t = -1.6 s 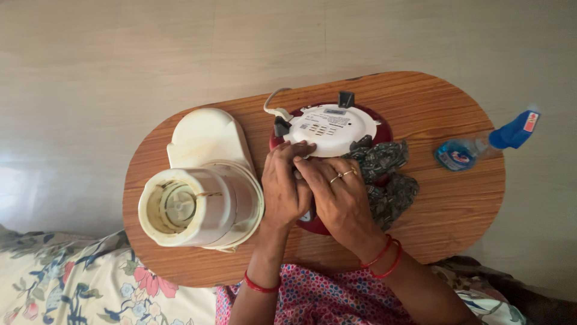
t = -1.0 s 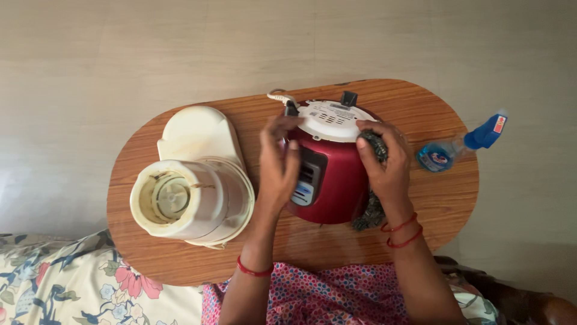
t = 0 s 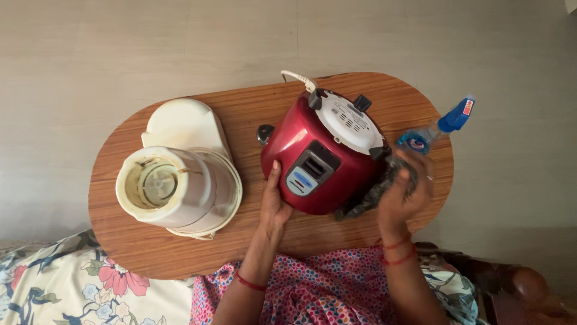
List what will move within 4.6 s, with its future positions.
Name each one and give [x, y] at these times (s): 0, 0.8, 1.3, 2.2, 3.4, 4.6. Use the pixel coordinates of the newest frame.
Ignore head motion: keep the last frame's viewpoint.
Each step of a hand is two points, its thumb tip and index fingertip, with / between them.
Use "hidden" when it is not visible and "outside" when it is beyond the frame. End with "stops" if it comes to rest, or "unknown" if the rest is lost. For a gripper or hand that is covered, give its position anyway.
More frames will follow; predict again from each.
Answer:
red electric rice cooker: [323, 153] [329, 162] [325, 164] [333, 140] [341, 136] [302, 145]
dark green patterned cloth: [379, 188] [379, 204] [416, 198] [382, 186] [400, 158] [343, 213]
left hand: [275, 163]/[285, 155] [312, 163]/[310, 152] [320, 173]/[318, 164] [339, 116]/[325, 120] [339, 110]/[325, 110] [340, 184]/[329, 163]
right hand: [399, 168]/[395, 151] [395, 179]/[395, 161] [433, 164]/[422, 153] [361, 122]/[354, 96] [350, 136]/[358, 103] [347, 187]/[349, 176]

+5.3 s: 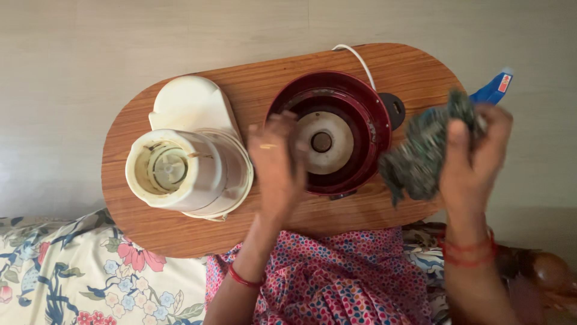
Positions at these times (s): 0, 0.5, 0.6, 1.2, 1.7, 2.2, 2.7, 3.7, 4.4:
red electric rice cooker: [328, 134] [329, 125] [327, 123] [326, 121] [327, 123] [331, 126] [327, 132] [327, 129] [328, 127]
dark green patterned cloth: [424, 152] [364, 139] [363, 141] [361, 117] [365, 123] [288, 109] [378, 56] [386, 75] [379, 92]
white power cord with plug: [360, 60] [360, 60] [360, 60] [360, 60] [360, 60] [360, 60] [360, 60] [371, 31] [375, 51]
left hand: [300, 145]/[291, 124] [269, 126]/[263, 105] [268, 127]/[262, 104] [269, 129]/[260, 101] [268, 133]/[259, 102] [263, 124]/[262, 107] [270, 134]/[263, 109] [270, 131]/[265, 110] [335, 38]/[323, 42]
right hand: [455, 128]/[470, 112] [294, 134]/[291, 130] [303, 154]/[305, 151] [299, 130]/[294, 123] [363, 151]/[367, 153] [272, 130]/[275, 112] [422, 32]/[404, 35] [391, 42]/[380, 49] [396, 68]/[388, 77]

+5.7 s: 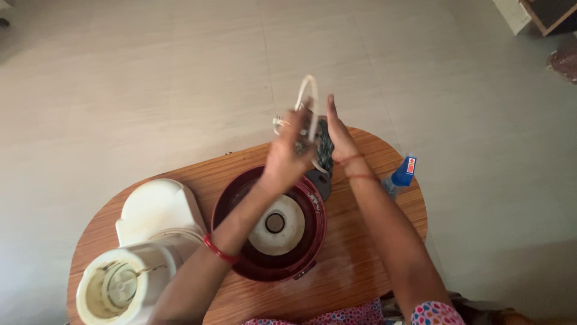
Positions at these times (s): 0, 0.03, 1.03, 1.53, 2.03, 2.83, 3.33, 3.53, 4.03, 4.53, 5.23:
dark green patterned cloth: [324, 144] [327, 159] [357, 167] [327, 203] [353, 194] [344, 190] [340, 253] [316, 287] [333, 233] [360, 243] [387, 270]
white power cord with plug: [307, 95] [309, 96] [316, 140] [287, 299] [280, 202] [281, 177] [309, 198] [349, 211] [297, 114] [302, 183] outside
left hand: [312, 143]/[309, 103] [316, 149]/[316, 110] [301, 216]/[311, 200] [317, 114]/[329, 98] [316, 118]/[277, 159] [287, 33]/[277, 79] outside/[298, 25] outside/[327, 40] unknown
right hand: [334, 99]/[310, 120] [333, 93]/[306, 117] [339, 142]/[339, 139] [320, 191]/[321, 166] [372, 178]/[363, 176] [347, 192]/[348, 177] [327, 224]/[336, 209] [307, 232]/[322, 216] [356, 204]/[359, 188] [349, 208]/[341, 196] [380, 209]/[401, 150]

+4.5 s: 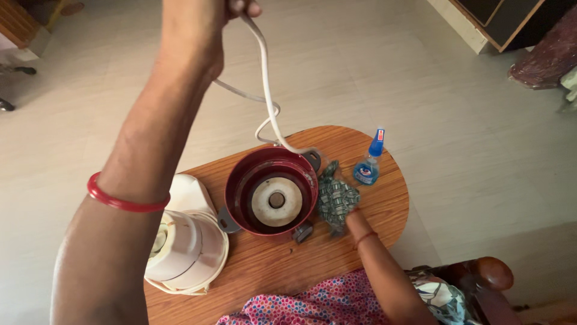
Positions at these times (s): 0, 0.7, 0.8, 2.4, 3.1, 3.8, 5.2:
dark green patterned cloth: [335, 199] [330, 156] [331, 139] [338, 215] [251, 190] [290, 218] [302, 176]
white power cord with plug: [268, 95] [289, 91] [293, 92] hidden [300, 201] [259, 198] [286, 232]
left hand: outside [274, 8]/[307, 38] [279, 17]/[313, 47] unknown
right hand: [323, 169]/[317, 162] [319, 110]/[325, 71] [329, 88]/[339, 52] [352, 207]/[352, 194] [271, 203]/[261, 188] [293, 218]/[281, 205] [301, 176]/[311, 155]

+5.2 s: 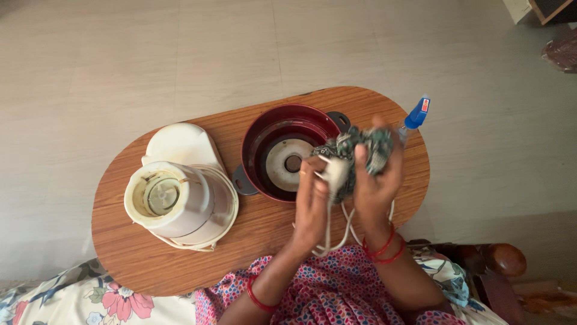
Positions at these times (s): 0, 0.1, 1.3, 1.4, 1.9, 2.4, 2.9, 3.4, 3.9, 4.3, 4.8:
dark green patterned cloth: [356, 153] [345, 181] [346, 192] [349, 195] [330, 203] [325, 232] [398, 243] [351, 204] [343, 207] [377, 182] [376, 195]
white power cord with plug: [330, 212] [320, 211] [324, 162] [336, 166] [340, 151] [313, 171] [380, 188] [357, 151] [284, 182] [356, 189] [346, 177]
left hand: [322, 177]/[330, 161] [305, 170]/[324, 157] [313, 169]/[320, 138] [339, 177]/[325, 138] [347, 158]/[339, 139] [298, 119]/[302, 113] [332, 193]/[329, 148] [370, 197]/[365, 155] [284, 130]/[288, 122] [374, 226]/[353, 184] [354, 205]/[356, 189]
right hand: [357, 153]/[370, 130] [339, 181]/[346, 162] [354, 200]/[343, 174] [366, 187]/[344, 167] [353, 174]/[333, 168] [329, 207]/[325, 220] [411, 226]/[400, 219] [348, 193]/[352, 182] [333, 226]/[342, 211] [363, 184]/[378, 175] [392, 143]/[371, 154]

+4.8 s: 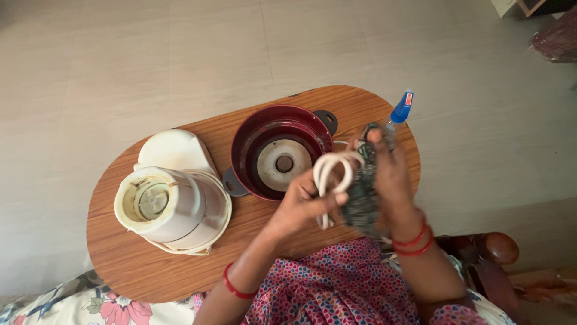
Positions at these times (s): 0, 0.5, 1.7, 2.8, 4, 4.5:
dark green patterned cloth: [362, 190] [325, 190] [303, 241] [339, 191] [342, 145] [361, 136]
white power cord with plug: [332, 173] [303, 148] [207, 159] [299, 137] [252, 93] [248, 101]
left hand: [341, 200]/[342, 184] [313, 152]/[311, 140] [210, 139]/[208, 132] [332, 151]/[318, 132] [308, 75]/[290, 69] [312, 95]/[300, 88]
right hand: [373, 136]/[355, 149] [321, 182]/[329, 168] [291, 248]/[290, 229] [327, 185]/[343, 159] [322, 139]/[334, 131] [348, 127]/[355, 125]

